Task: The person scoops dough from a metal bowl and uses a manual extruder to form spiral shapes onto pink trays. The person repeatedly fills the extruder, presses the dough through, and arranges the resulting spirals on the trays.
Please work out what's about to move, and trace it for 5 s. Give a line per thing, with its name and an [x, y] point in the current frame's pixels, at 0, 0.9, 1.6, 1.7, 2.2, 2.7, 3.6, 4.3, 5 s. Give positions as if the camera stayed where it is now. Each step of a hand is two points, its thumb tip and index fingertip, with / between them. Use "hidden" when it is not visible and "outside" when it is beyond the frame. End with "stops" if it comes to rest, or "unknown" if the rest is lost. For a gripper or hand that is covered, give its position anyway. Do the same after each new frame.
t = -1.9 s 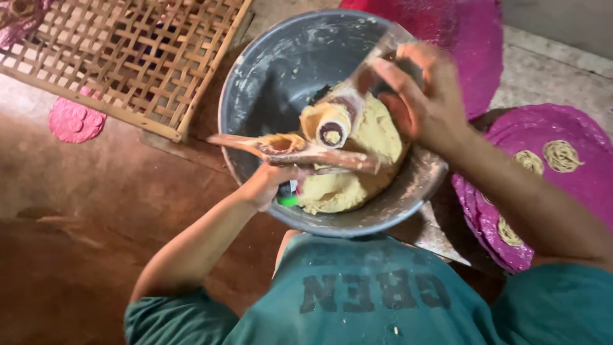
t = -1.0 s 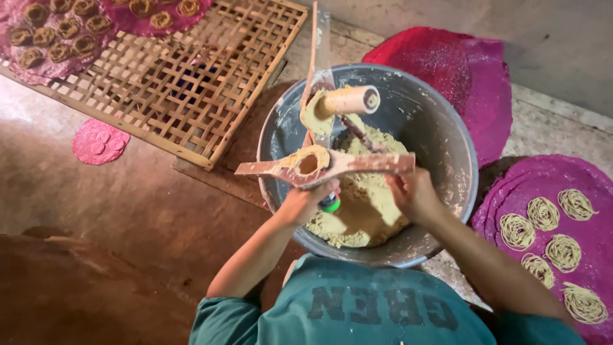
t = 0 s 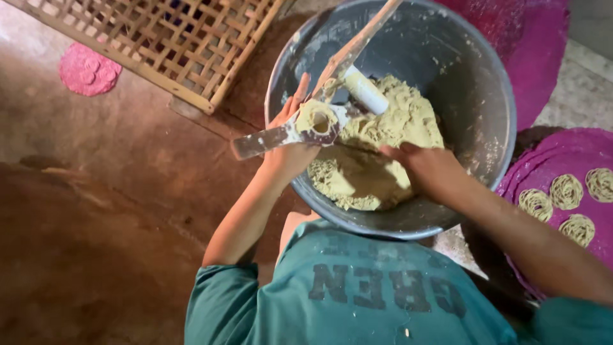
wooden hand dough extruder: [324, 115] [332, 120] [341, 119] [339, 120] [343, 120] [317, 75] [337, 97] outside outside
thin flat dough spatula: [362, 147] [419, 172] [377, 134] [375, 132] [366, 125] [358, 119] [366, 137] stops
round pink tray with dough spirals: [570, 206] [570, 206] [570, 206] [570, 206] [570, 206] [570, 206] [570, 206] [570, 206] [570, 189]
left hand: [326, 129]/[326, 98] [340, 142]/[336, 100] [340, 144]/[340, 107] [344, 142]/[348, 110] [350, 136]/[355, 102] [322, 92]/[315, 59] [335, 142]/[347, 116] outside [487, 212]/[483, 182]
right hand: [408, 169]/[383, 152] [431, 183]/[406, 171] [429, 148]/[422, 143] [387, 151]/[387, 145] [385, 148]/[385, 145] [364, 146]/[357, 114] [400, 156]/[395, 109] outside outside

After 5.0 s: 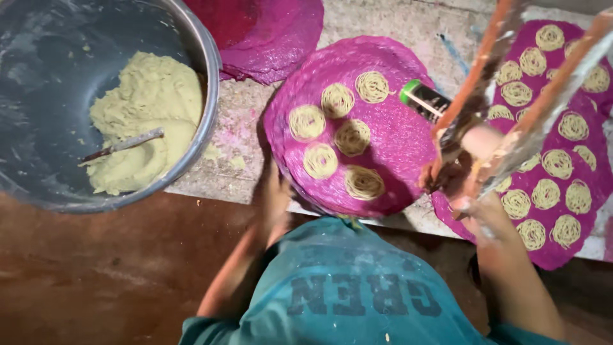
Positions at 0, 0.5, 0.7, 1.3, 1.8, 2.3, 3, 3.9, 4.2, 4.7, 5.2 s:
wooden hand dough extruder: [479, 134] [410, 124] [352, 139] [317, 121] [319, 115] [328, 113] [341, 101] [364, 106] [357, 115] [355, 115] [378, 111]
round pink tray with dough spirals: [352, 127] [344, 121] stops
left hand: [288, 175]/[275, 149] [290, 54]/[292, 42] [272, 54]/[322, 44] [240, 65]/[258, 72] [240, 61]/[259, 69] [250, 58]/[266, 68] [289, 118]/[293, 113] [299, 50]/[311, 67] [292, 50]/[305, 67] [296, 53]/[305, 69] [334, 77]/[361, 104]
right hand: [455, 205]/[435, 168] [433, 173]/[410, 156] [402, 159]/[371, 180] [358, 140]/[361, 175] [364, 137]/[372, 168] [366, 137]/[373, 163] [369, 132]/[367, 140] [393, 123]/[400, 154] [391, 128]/[397, 161] [392, 130]/[398, 161] [413, 132]/[406, 144]

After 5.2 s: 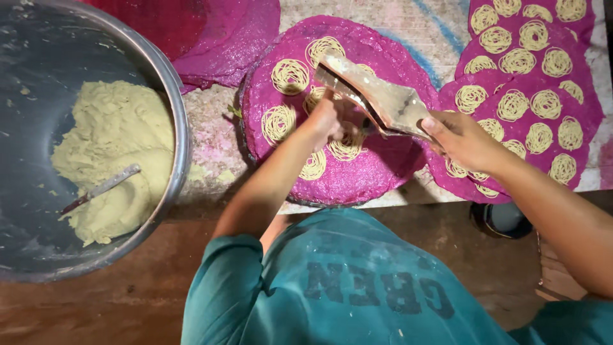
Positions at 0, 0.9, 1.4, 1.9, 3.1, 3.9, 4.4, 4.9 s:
wooden hand dough extruder: [383, 103] [470, 121] [421, 117] [207, 339] outside outside [29, 233] outside
thin flat dough spatula: [102, 189] [102, 189] [102, 189] [102, 189] [98, 172] [124, 207] [69, 222] outside
left hand: [330, 76]/[362, 98] [368, 159]/[368, 149] [340, 155]/[337, 118] [218, 340]/[227, 295] outside outside [62, 235]/[31, 204] outside
right hand: [425, 121]/[417, 132] [497, 173]/[454, 170] [437, 188]/[418, 163] [265, 338]/[259, 280] [115, 188]/[116, 182] [128, 213]/[130, 205] [44, 231]/[43, 225] [21, 250]/outside

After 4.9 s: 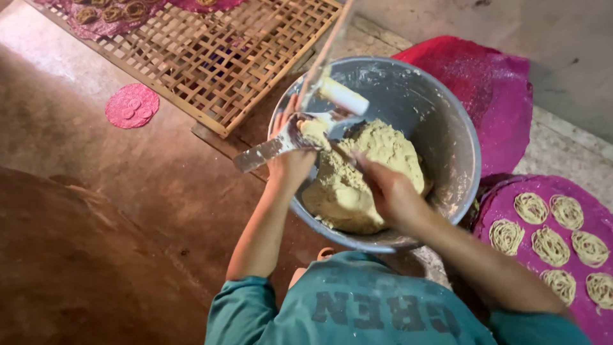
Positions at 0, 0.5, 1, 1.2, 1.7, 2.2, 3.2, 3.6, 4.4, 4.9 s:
wooden hand dough extruder: [308, 125] [308, 124] [332, 147] [333, 145] [310, 126] [346, 135] [576, 313] outside [565, 254] [532, 232]
thin flat dough spatula: [352, 160] [358, 160] [366, 156] [358, 151] [343, 140] [338, 147] [329, 159] stops
round pink tray with dough spirals: [554, 257] [554, 257] [554, 257] [554, 257] [554, 257] [554, 257] [554, 257] [521, 218] [535, 211] [535, 211]
left hand: [320, 139]/[311, 109] [316, 134]/[306, 110] [344, 173]/[337, 134] [336, 165]/[337, 135] [315, 142]/[306, 114] [345, 171]/[348, 156] [549, 325]/[562, 293] [450, 240]/[424, 209] [513, 169]/[563, 168] [488, 159]/[502, 168]
right hand: [364, 175]/[350, 150] [373, 169]/[363, 152] [397, 160]/[374, 159] [404, 156]/[392, 152] [374, 164]/[369, 148] [413, 165]/[395, 145] outside outside outside/[549, 298] [576, 272]/[545, 303]

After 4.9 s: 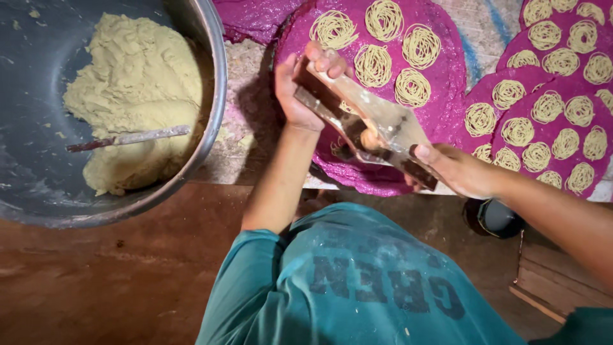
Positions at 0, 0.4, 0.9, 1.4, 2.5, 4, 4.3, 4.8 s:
wooden hand dough extruder: [374, 125] [367, 118] [366, 116] [389, 109] [500, 132] [318, 100] [327, 90] [321, 88]
round pink tray with dough spirals: [372, 91] [372, 91] [372, 91] [372, 91] [383, 93] [365, 107] stops
left hand: [292, 55]/[312, 62] [276, 46]/[298, 56] [277, 42]/[298, 54] [319, 60]/[355, 75] [335, 133]/[335, 131] [219, 53]/[247, 66] [229, 41]/[254, 55] [227, 40]/[252, 54]
right hand: [425, 146]/[411, 180] [414, 145]/[410, 176] [414, 142]/[414, 174] [438, 141]/[431, 153] [523, 192]/[459, 159] [362, 111]/[375, 133] [368, 100]/[381, 123] [365, 98]/[373, 109]

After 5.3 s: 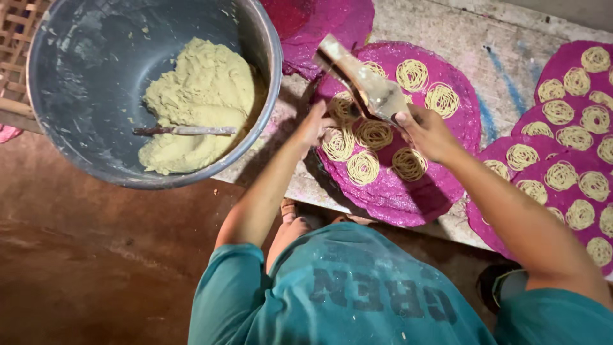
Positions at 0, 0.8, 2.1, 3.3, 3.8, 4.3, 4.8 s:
wooden hand dough extruder: [369, 91] [463, 104] [504, 140] [512, 67] [487, 65] [508, 70] [508, 70]
left hand: [322, 102]/[331, 107] [314, 140]/[327, 119] [320, 159]/[324, 135] [314, 138]/[320, 117] [313, 133]/[311, 120] [361, 173]/[368, 154] [574, 249]/[587, 240]
right hand: [399, 114]/[398, 129] [482, 151]/[439, 146] [505, 187]/[464, 169] [508, 105]/[499, 114] [496, 99]/[512, 92] [555, 249]/[561, 249] outside

